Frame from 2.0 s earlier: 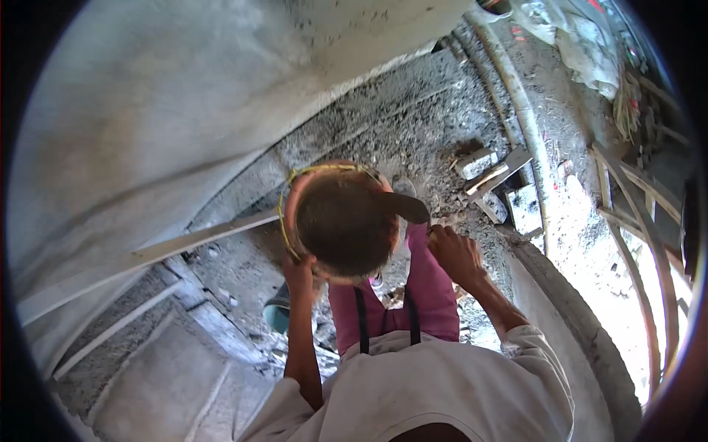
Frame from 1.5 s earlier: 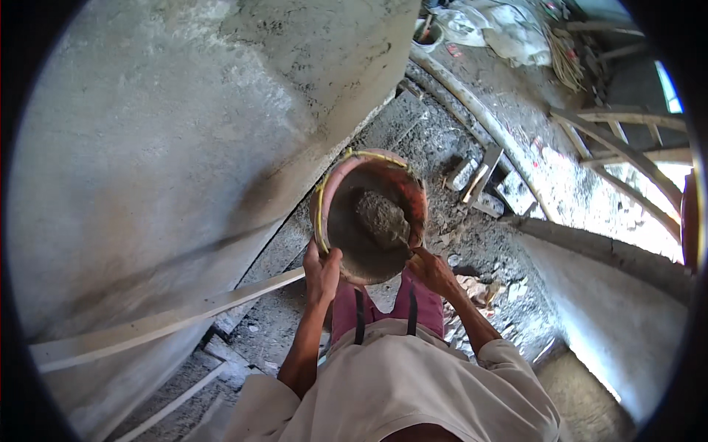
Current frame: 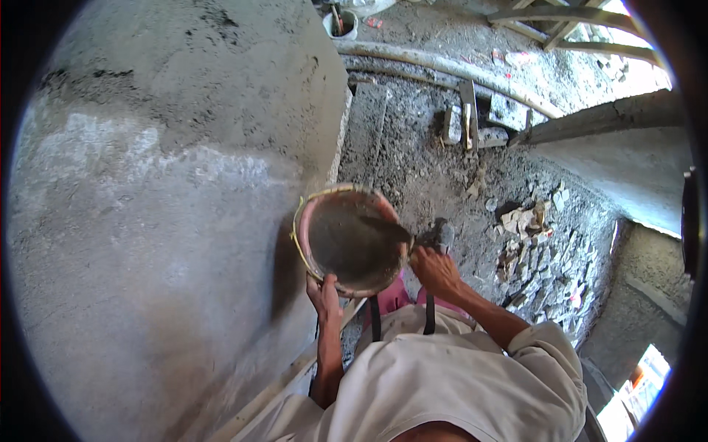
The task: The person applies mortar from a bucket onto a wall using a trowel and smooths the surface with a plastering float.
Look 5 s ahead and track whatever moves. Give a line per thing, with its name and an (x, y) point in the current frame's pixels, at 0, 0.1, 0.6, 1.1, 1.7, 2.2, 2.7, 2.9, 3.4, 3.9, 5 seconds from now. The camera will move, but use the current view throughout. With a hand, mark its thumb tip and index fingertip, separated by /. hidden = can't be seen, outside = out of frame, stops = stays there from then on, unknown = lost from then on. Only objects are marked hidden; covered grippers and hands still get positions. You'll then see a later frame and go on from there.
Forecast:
orange mortar bucket with yellow handle: (350, 240) (360, 237) (382, 206) (341, 240) (346, 241) (380, 213) (361, 246) (353, 259) (369, 233) (410, 196) (364, 210)
wooden-handled steel trowel: (396, 232) (398, 225) (418, 217) (420, 157) (385, 230) (412, 213) (377, 173) (230, 170) (395, 230) (443, 191) (395, 204)
left hand: (332, 277)/(321, 263) (338, 276)/(325, 259) (354, 238)/(345, 224) (326, 272)/(314, 257) (322, 275)/(311, 261) (354, 246)/(343, 231) (350, 270)/(339, 259) (335, 283)/(327, 276) (346, 271)/(330, 254) (386, 223)/(374, 211) (340, 244)/(326, 228)
right hand: (407, 264)/(411, 250) (410, 256)/(415, 244) (438, 249)/(431, 246) (377, 189)/(389, 179) (397, 262)/(404, 249) (439, 241)/(434, 247) (367, 188)/(375, 186) (245, 237)/(256, 217) (404, 256)/(411, 248) (460, 227)/(453, 228) (409, 241)/(413, 229)

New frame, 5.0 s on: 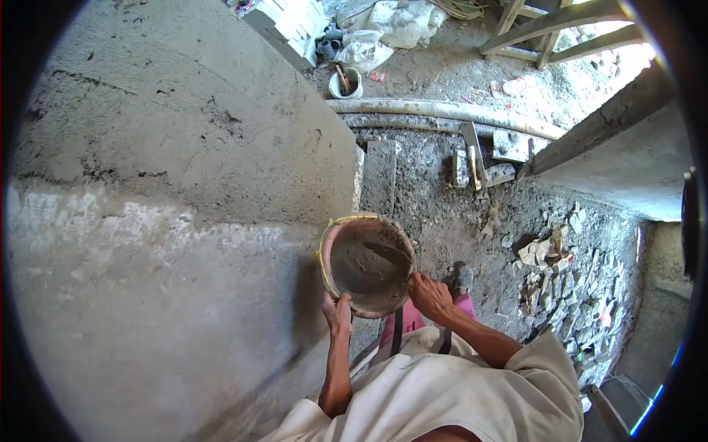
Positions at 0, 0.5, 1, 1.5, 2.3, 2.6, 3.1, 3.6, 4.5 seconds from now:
orange mortar bucket with yellow handle: (367, 265) (407, 251) (382, 289) (356, 278) (409, 245) (377, 258) (346, 259) (413, 241) (358, 244)
wooden-handled steel trowel: (396, 257) (435, 246) (405, 246) (372, 247) (452, 217) (430, 169) (331, 203) (437, 243) (230, 109)
left hand: (347, 295)/(336, 282) (381, 278)/(373, 265) (350, 301)/(342, 293) (337, 307)/(328, 294) (383, 271)/(372, 260) (360, 282)/(351, 272) (336, 285)/(325, 272) (385, 270)/(375, 253) (338, 269)/(328, 260)
right hand: (410, 289)/(415, 278) (454, 280)/(448, 283) (356, 211)/(367, 200) (387, 286)/(392, 266) (461, 256)/(457, 254) (399, 196)/(409, 193) (360, 256)/(363, 232) (442, 261)/(444, 263) (233, 167)/(244, 150)

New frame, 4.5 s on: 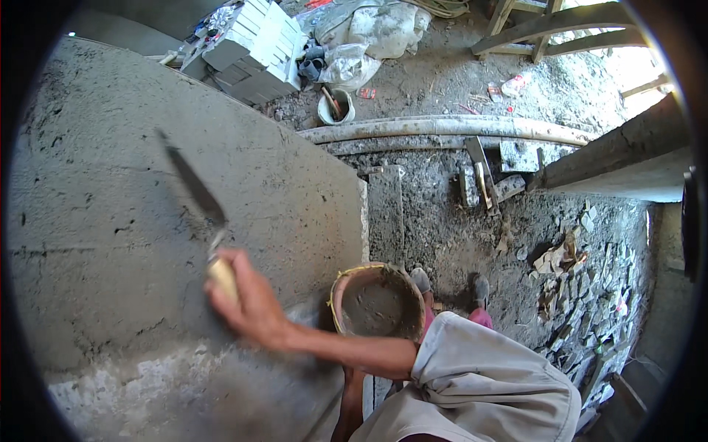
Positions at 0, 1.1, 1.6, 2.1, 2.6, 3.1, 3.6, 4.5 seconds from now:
orange mortar bucket with yellow handle: (377, 306) (439, 283) (374, 310) (403, 323) (441, 299) (377, 338) (382, 339) (394, 329)
wooden-handled steel trowel: (210, 210) (521, 223) (151, 236) (443, 307) (498, 281) (230, 175) (419, 311) (515, 227)
left hand: (361, 335)/(348, 325) (415, 317)/(402, 302) (355, 348)/(351, 341) (388, 361)/(370, 347) (417, 333)/(403, 316) (369, 360)/(358, 347) (368, 373)/(353, 360) (374, 360)/(360, 345)
right hand: (233, 283)/(241, 258) (525, 286)/(516, 271) (187, 316)/(189, 277) (450, 327)/(452, 311) (517, 322)/(506, 321) (242, 219)/(253, 200) (440, 342)/(440, 321) (457, 277)/(467, 263)

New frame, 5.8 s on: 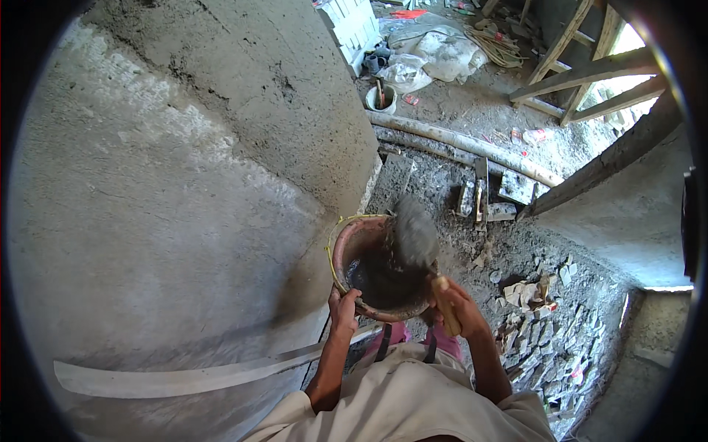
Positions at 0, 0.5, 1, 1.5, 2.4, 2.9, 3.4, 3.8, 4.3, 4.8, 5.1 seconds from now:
orange mortar bucket with yellow handle: (379, 270) (345, 288) (340, 293) (387, 263) (321, 290) (350, 278) (391, 251) (359, 280) (331, 278) (379, 271) (393, 242)
wooden-handled steel trowel: (419, 245) (269, 178) (372, 270) (389, 280) (88, 188) (388, 271) (436, 251) (517, 155) (177, 191) (399, 267) (428, 231)
left hand: (357, 292)/(347, 278) (321, 319)/(314, 306) (320, 319)/(309, 304) (352, 289)/(344, 269) (297, 318)/(294, 313) (326, 306)/(314, 282) (365, 274)/(357, 258) (332, 303)/(324, 288) (293, 318)/(290, 313) (350, 299)/(338, 277) (364, 269)/(355, 253)
right hand: (438, 287)/(427, 288) (264, 222)/(278, 206) (379, 304)/(383, 287) (402, 305)/(400, 302) (139, 296)/(130, 246) (402, 287)/(407, 284) (451, 281)/(440, 287) (449, 180)/(468, 176) (215, 283)/(209, 240) (399, 295)/(401, 291) (450, 258)/(439, 263)

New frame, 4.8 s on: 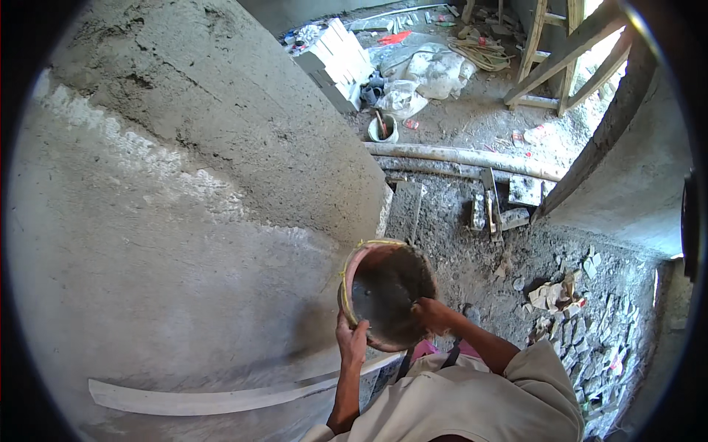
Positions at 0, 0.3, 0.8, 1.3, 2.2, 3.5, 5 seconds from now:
orange mortar bucket with yellow handle: (388, 295) (398, 266) (362, 306) (349, 328) (371, 300) (386, 324) (378, 269)
wooden-handled steel trowel: (409, 290) (424, 252) (381, 99) (265, 255) (418, 183) (394, 232) (243, 45)
left hand: (363, 323)/(351, 304) (374, 294)/(365, 281) (343, 331)/(333, 319) (331, 350)/(320, 339) (348, 330)/(338, 318) (361, 356)/(349, 345) (382, 300)/(366, 303)
right hand: (412, 315)/(414, 311) (447, 274)/(439, 280) (353, 104)/(366, 101) (314, 307)/(310, 282) (425, 250)/(422, 231) (438, 276)/(438, 249) (270, 17)/(263, 12)

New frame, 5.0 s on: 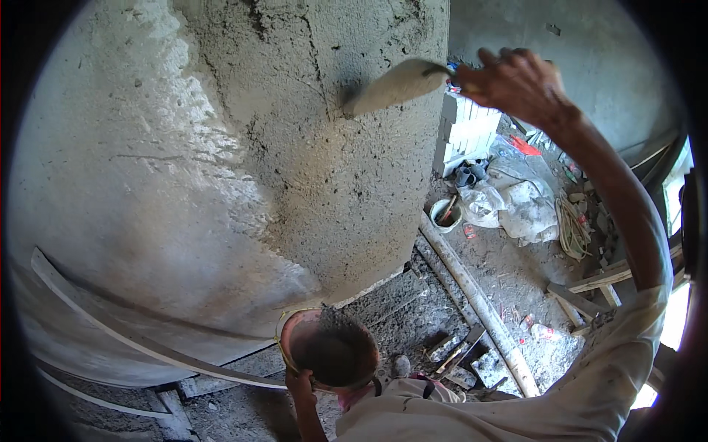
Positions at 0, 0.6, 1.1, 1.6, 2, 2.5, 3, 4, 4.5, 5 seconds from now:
orange mortar bucket with yellow handle: (329, 348) (328, 350) (329, 352) (331, 355) (336, 359) (301, 347) (307, 370) (258, 361) (262, 359) (277, 353)
wooden-handled steel trowel: (412, 82) (404, 96) (393, 66) (390, 76) (443, 215) (344, 355) (310, 373) (298, 98) (287, 364) (285, 363)
left hand: (309, 373)/(296, 360) (312, 374)/(299, 362) (312, 375)/(298, 363) (312, 376)/(299, 363) (308, 367)/(302, 355) (282, 361)/(283, 347) (278, 367)/(281, 352) (231, 367)/(230, 350) (231, 363)/(232, 344) (246, 357)/(247, 336)
right hand: (468, 86)/(466, 69) (462, 105)/(459, 90) (447, 68)/(441, 49) (432, 74)/(433, 61) (477, 264)/(475, 255) (337, 386)/(343, 381) (322, 398)/(315, 401) (276, 130)/(299, 93) (283, 387)/(294, 378) (298, 384)/(291, 387)

